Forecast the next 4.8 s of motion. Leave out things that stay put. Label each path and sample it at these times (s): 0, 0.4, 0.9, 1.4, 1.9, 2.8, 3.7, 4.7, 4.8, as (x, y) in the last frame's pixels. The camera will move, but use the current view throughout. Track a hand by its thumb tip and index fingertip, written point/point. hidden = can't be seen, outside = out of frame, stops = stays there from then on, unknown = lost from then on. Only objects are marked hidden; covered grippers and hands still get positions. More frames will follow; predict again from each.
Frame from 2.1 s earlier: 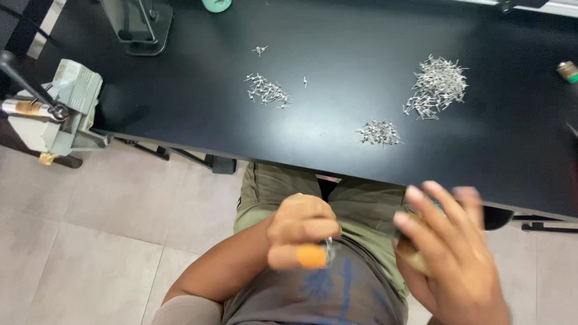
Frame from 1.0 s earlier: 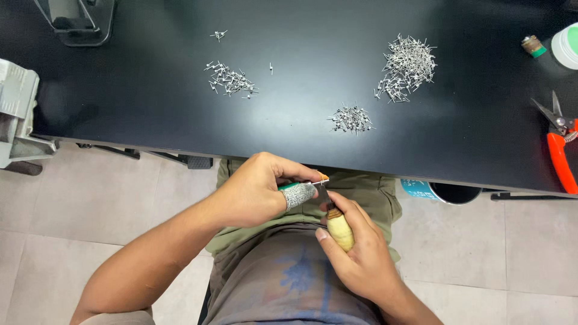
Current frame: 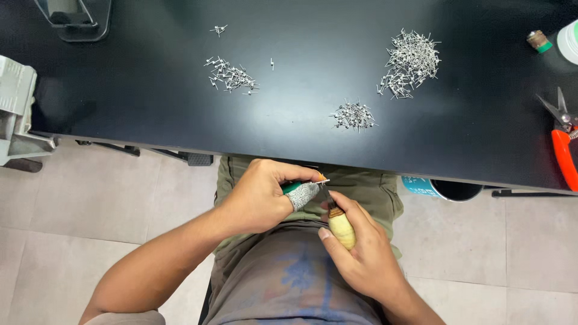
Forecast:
pliers with yellow padded handle: (339, 222) (346, 221) (342, 221) (344, 219) (348, 216) (363, 210) (359, 257) (433, 197) (439, 191)
small metal pin piece: (323, 181) (315, 171) (323, 180) (318, 173) (313, 176) hidden (308, 267) (306, 258) hidden
left hand: (314, 189)/(325, 184) (305, 186)/(314, 169) (282, 201)/(317, 186) (285, 199)/(311, 185) (311, 188)/(301, 165) (299, 222)/(306, 215) (301, 266)/(296, 266) (298, 258)/(289, 257) (294, 240)/(288, 236)
right hand: (324, 231)/(329, 194) (330, 229)/(333, 193) (327, 230)/(329, 194) (331, 226)/(331, 189) (336, 223)/(332, 186) (367, 219)/(350, 199) (349, 246)/(336, 244) (385, 216)/(369, 204) (409, 173)/(433, 151)

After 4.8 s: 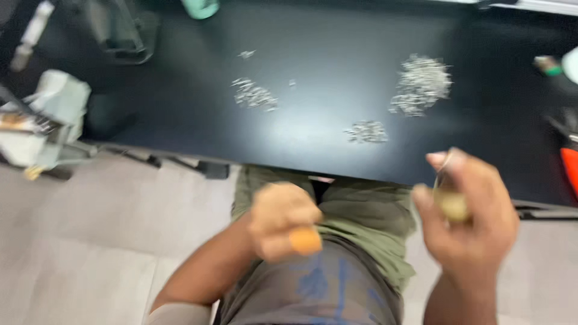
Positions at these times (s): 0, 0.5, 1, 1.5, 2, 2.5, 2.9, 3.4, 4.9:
pliers with yellow padded handle: (451, 200) (398, 133) (435, 121) (422, 192) (378, 213) (362, 223) (362, 221) (362, 226) (355, 229)
small green-handled tool: hidden (235, 104) (297, 173) (308, 181) (318, 188) (315, 192) hidden hidden (311, 185)
left hand: (313, 241)/(307, 238) (243, 100)/(248, 78) (315, 174)/(325, 155) (357, 202)/(378, 196) (345, 191)/(352, 176) (338, 192)/(346, 179) (310, 196)/(342, 171) (324, 192)/(342, 177) (324, 189)/(342, 181)
right hand: (422, 184)/(444, 163) (386, 143)/(389, 124) (399, 128)/(414, 111) (380, 197)/(399, 179) (360, 220)/(375, 178) (347, 225)/(353, 192) (350, 224)/(355, 191) (348, 226)/(354, 194) (342, 236)/(348, 202)

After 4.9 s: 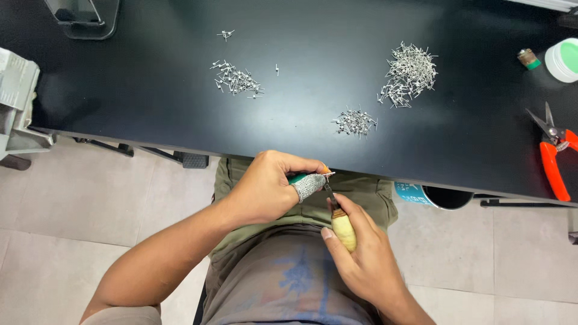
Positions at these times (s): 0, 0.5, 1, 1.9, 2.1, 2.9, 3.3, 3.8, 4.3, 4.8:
pliers with yellow padded handle: (341, 224) (365, 230) (392, 118) (404, 204) (385, 202) (349, 216) (348, 215) (351, 216) stops
small green-handled tool: (296, 179) (293, 175) (214, 96) hidden hidden (301, 186) (301, 184) (300, 182) (299, 180) (302, 186)
left hand: (311, 184)/(330, 175) (313, 180)/(324, 173) (220, 102)/(237, 75) (342, 201)/(355, 195) (334, 195)/(356, 181) (328, 186)/(335, 174) (305, 188)/(329, 170) (326, 183)/(333, 180) (315, 182)/(333, 169) (321, 187)/(335, 178)
right hand: (328, 231)/(334, 196) (344, 237)/(348, 201) (374, 128)/(383, 109) (368, 195)/(384, 187) (356, 197)/(379, 179) (332, 219)/(339, 187) (333, 217)/(340, 185) (338, 216)/(343, 186) (338, 220)/(342, 188) (337, 222)/(341, 188)

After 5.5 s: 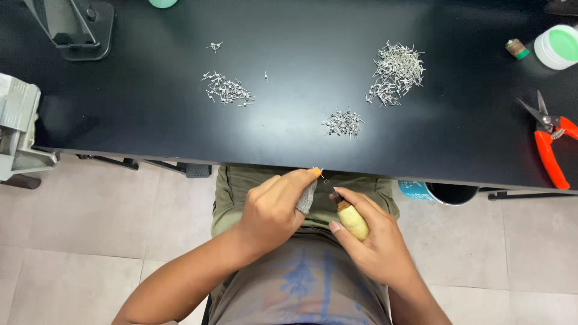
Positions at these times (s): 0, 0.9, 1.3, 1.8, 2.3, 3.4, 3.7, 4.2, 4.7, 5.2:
pliers with yellow padded handle: (350, 218) (345, 221) (341, 217) (351, 247) (342, 258) (456, 135) stops
red-handled snips: (550, 131) (550, 131) (550, 131) hidden hidden (520, 105) outside (396, 204) (392, 206) (459, 194)
small green-handled tool: hidden (299, 213) (291, 195) hidden hidden (305, 201) (359, 194) (369, 203) (368, 203) (360, 193)
small metal pin piece: (321, 172) (313, 176) (309, 202) (301, 255) (298, 268) hidden hidden hidden hidden hidden
left hand: (282, 198)/(314, 174) (313, 182)/(315, 186) (310, 182)/(308, 176) (280, 262)/(287, 254) (284, 268)/(284, 268) (309, 164)/(319, 171) (365, 151)/(372, 160) (381, 170)/(381, 172) (381, 170)/(380, 173) (372, 159)/(372, 161)
right hand: (333, 224)/(335, 190) (331, 226)/(331, 195) (339, 216)/(336, 187) (360, 255)/(344, 241) (340, 252)/(328, 247) (472, 116)/(483, 88) outside (384, 222)/(401, 180) (380, 222)/(399, 182) (449, 203)/(468, 170)

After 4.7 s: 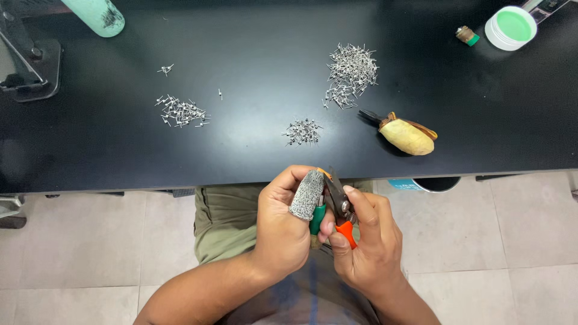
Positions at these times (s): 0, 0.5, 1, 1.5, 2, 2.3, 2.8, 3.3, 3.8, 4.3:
pliers with yellow padded handle: (404, 135) (404, 135) (404, 135) (375, 124) (286, 118) (311, 104) (352, 172) (341, 195) (307, 223) (305, 227)
red-handled snips: (342, 218) (410, 196) (505, 122) stops
small green-handled tool: (318, 218) (313, 206) (274, 201) (240, 195) (209, 191) (223, 194) (244, 203) (269, 213) (248, 199) (251, 202)
left hand: (327, 182)/(327, 186) (320, 171)/(321, 173) (181, 115)/(172, 109) (210, 161)/(201, 132) (233, 188)/(228, 163) (246, 192)/(243, 169) (278, 195)/(292, 191) (285, 208)/(299, 197) (274, 194)/(280, 179) (278, 197)/(284, 180)
right hand: (335, 234)/(351, 190) (402, 206)/(419, 169) (443, 126)/(455, 93) (339, 147)/(368, 92) (292, 132)/(284, 117) (304, 119)/(298, 97) (315, 182)/(331, 158) (304, 200)/(324, 179) (290, 229)/(293, 194) (291, 231)/(292, 196)

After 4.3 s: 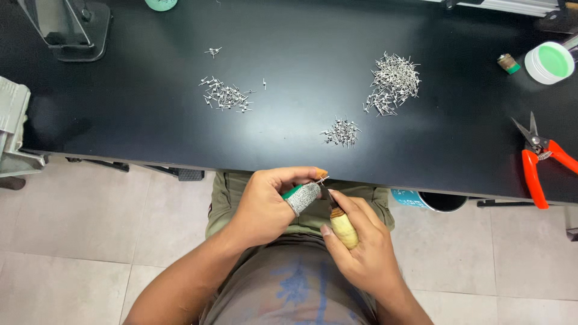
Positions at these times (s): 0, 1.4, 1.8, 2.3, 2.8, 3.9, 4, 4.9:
pliers with yellow padded handle: (341, 224) (341, 221) (342, 223) (341, 225) (402, 146) (351, 144) (359, 137) (390, 176)
small green-handled tool: (291, 192) (292, 186) (293, 184) (290, 187) (242, 145) (258, 179) (268, 187) (310, 195)
left hand: (319, 191)/(326, 175) (316, 188)/(325, 176) (307, 187)/(323, 176) (310, 186)/(320, 178) (255, 148)/(270, 131) (281, 178)/(288, 162) (291, 185)/(299, 170) (328, 191)/(338, 184)
right hand: (326, 226)/(331, 192) (328, 222)/(334, 189) (328, 228)/(332, 193) (331, 231)/(329, 194) (367, 158)/(401, 121) (349, 157)/(346, 143) (349, 150)/(349, 133) (348, 188)/(365, 165)

